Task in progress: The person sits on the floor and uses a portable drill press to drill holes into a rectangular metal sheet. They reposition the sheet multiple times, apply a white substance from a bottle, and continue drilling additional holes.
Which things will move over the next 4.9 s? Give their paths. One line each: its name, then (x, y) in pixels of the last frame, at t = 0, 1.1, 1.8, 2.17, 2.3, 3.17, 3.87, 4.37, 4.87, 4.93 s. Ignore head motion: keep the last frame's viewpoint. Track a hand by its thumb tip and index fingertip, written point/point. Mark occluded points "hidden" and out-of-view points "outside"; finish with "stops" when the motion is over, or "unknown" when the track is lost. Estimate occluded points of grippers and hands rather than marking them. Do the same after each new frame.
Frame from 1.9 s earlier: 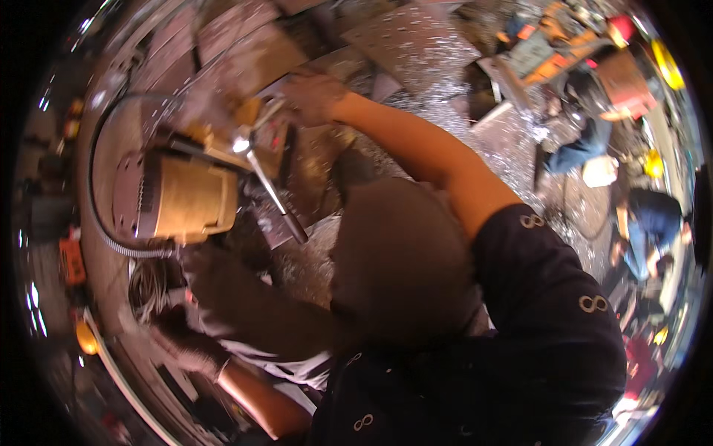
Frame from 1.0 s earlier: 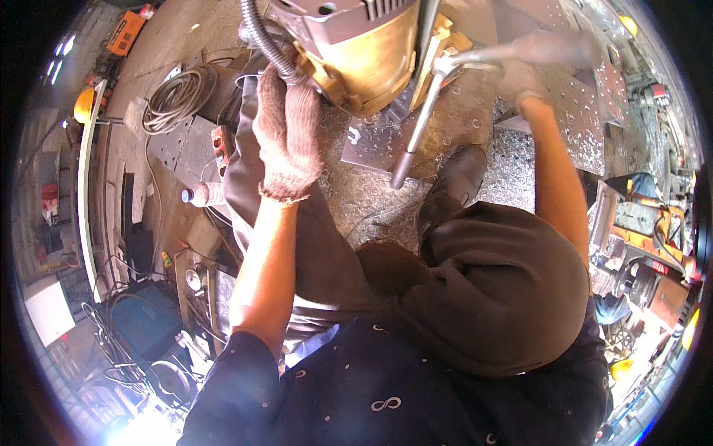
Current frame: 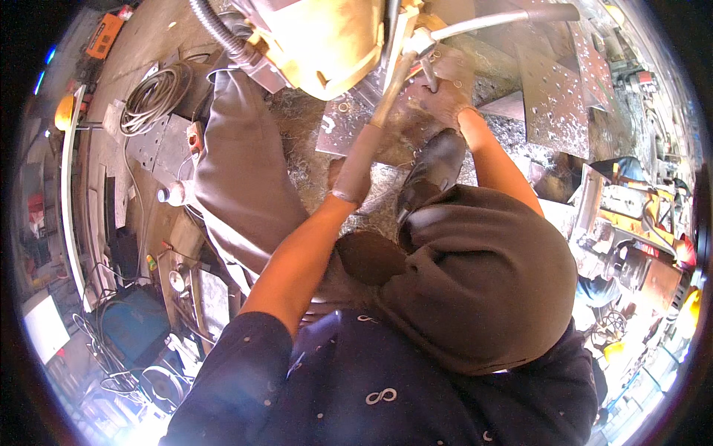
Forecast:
yellow portable magnetic drill press: (340, 39) (284, 33) (293, 34) (301, 32) (300, 33) (341, 41) (420, 38) (397, 51) stops
long thin flat strip: hidden hidden (343, 160) (371, 167) (368, 149) (356, 210) stops
left hand: (364, 168)/(365, 160) (333, 175)/(326, 174) (333, 197)/(328, 195) (350, 206)/(345, 202) (355, 194)/(349, 192) (293, 128)/(295, 126) (406, 64)/(387, 50) (389, 92)/(341, 60) (399, 91)/(352, 63) (400, 97)/(353, 69)
right hand: (419, 88)/(424, 88) (413, 84)/(415, 86) (419, 86)/(419, 83) (429, 85)/(430, 87) (426, 85)/(428, 87) (487, 58)/(492, 46) (512, 31)/(530, 23) (468, 72)/(483, 62) (502, 35)/(520, 29) (490, 33)/(507, 30)

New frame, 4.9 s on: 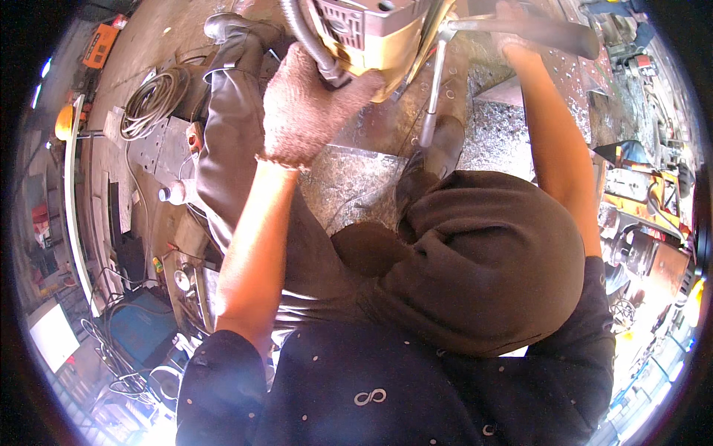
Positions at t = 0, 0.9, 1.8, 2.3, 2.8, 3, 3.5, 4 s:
yellow portable magnetic drill press: (379, 42) (383, 44) (379, 44) (381, 41) (391, 30) (397, 21) (390, 20) (387, 27)
left hand: (381, 82)/(332, 59) (382, 85)/(335, 51) (385, 84)/(339, 49) (385, 86)/(335, 55) (387, 89)/(335, 70) (394, 89)/(342, 66) (391, 83)/(342, 66) (372, 86)/(323, 57)
right hand: (475, 15)/(493, 11) (485, 9)/(492, 5) (443, 16)/(449, 0) (441, 26)/outside (472, 9)/outside (533, 24)/(511, 3) (435, 139)/(447, 106) (415, 124)/(431, 108)

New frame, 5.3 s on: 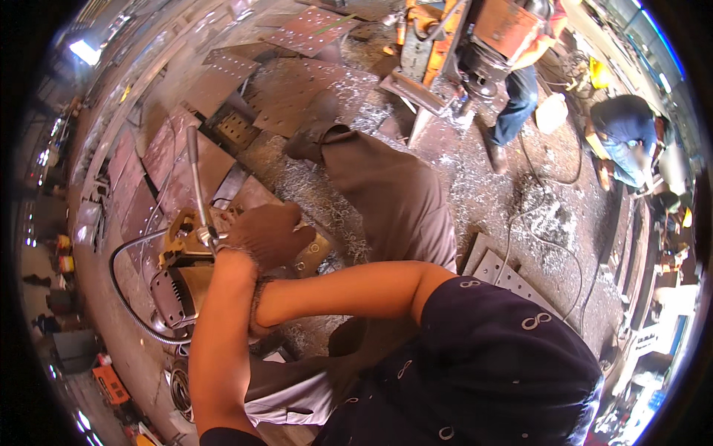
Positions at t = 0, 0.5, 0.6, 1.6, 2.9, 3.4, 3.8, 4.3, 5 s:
yellow portable magnetic drill press: (192, 273) (192, 276) (190, 278) (195, 266) (202, 265) (201, 263) (190, 285) (201, 275) (221, 233)
left hand: (309, 231)/(286, 225) (314, 232)/(293, 225) (314, 233)/(293, 226) (318, 238)/(299, 232) (324, 241)/(304, 238) (328, 241)/(307, 240) (343, 243)/(329, 230) (248, 372)/(255, 369) (236, 334)/(239, 332)
right hand: (241, 332)/(230, 325) (283, 328)/(279, 324) (284, 328)/(278, 325) (242, 341)/(228, 334) (260, 347)/(253, 344) (274, 345)/(268, 343) (259, 328)/(248, 323) (143, 158)/(130, 145) (231, 204)/(239, 207)

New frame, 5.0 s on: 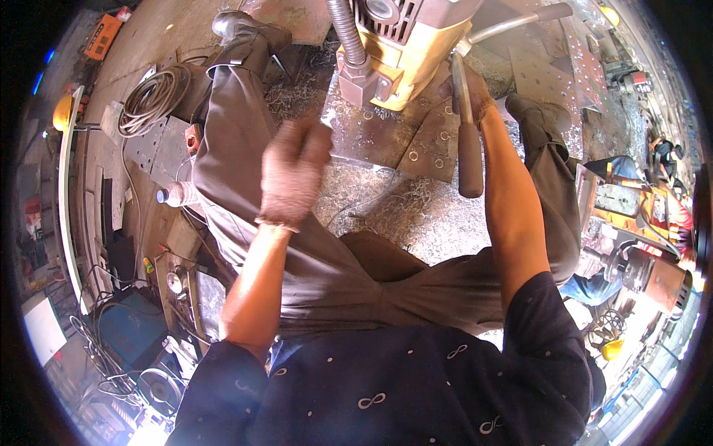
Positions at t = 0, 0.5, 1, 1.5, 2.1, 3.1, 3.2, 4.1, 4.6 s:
yellow portable magnetic drill press: (407, 54) (390, 55) (418, 38) (404, 49) (406, 46) (409, 32) (380, 35) (333, 62) (341, 104)
long thin flat strip: (340, 212) (338, 182) (337, 165) (336, 154) (424, 202) (422, 141) stops
left hand: (329, 134)/(328, 134) (390, 171)/(383, 171) (353, 209)/(349, 209) (372, 203)/(364, 205) (373, 224)/(368, 222) (348, 21)/(316, 6) (307, 3)/outside (215, 49)/(219, 46) (238, 92)/(250, 80)
right hand: (454, 59)/(446, 67) (451, 63)/(446, 66) (464, 66)/(459, 66) (458, 67)/(445, 71) (451, 70)/(444, 71) (478, 57)/(497, 48) (486, 68)/(495, 62) (462, 92)/(477, 81) (464, 53)/(471, 41)

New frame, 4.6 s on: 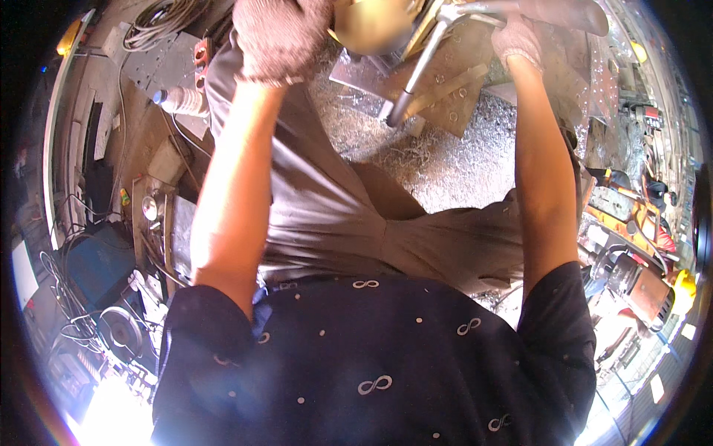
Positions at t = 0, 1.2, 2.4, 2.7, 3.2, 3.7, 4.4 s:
yellow portable magnetic drill press: (384, 25) (408, 22) (394, 2) outside outside outside (378, 4)
left hand: outside outside (324, 9)/outside (321, 3)/outside outside unknown
right hand: (503, 22)/(511, 15) (522, 29)/(536, 26) (492, 8)/(475, 4) (484, 1)/outside (475, 41)/(464, 12) (395, 137)/(383, 121) (407, 145)/(404, 127)

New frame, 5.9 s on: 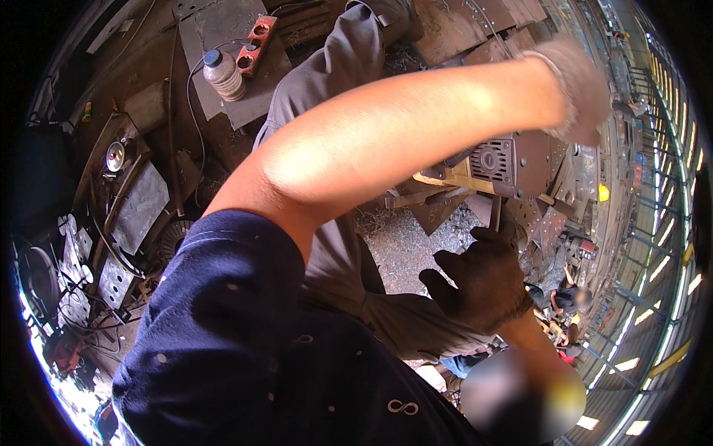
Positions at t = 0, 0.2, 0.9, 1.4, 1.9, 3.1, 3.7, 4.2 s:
yellow portable magnetic drill press: (490, 167) (475, 155) (474, 151) (475, 153) (476, 153) (474, 153) (526, 184) (425, 95)
left hand: (581, 127)/(562, 101) (544, 82)/(534, 67) (563, 85)/(563, 79) (569, 109)/(566, 102) (570, 113)/(565, 103) (570, 111)/(564, 99) (573, 111)/(577, 85) (585, 89)/(579, 61)
right hand: (430, 272)/(447, 270) (429, 273)/(445, 270) (425, 274)/(446, 271) (425, 271)/(441, 264) (422, 271)/(436, 264) (415, 267)/(429, 261) (471, 250)/(495, 236) (497, 163)/(496, 158)

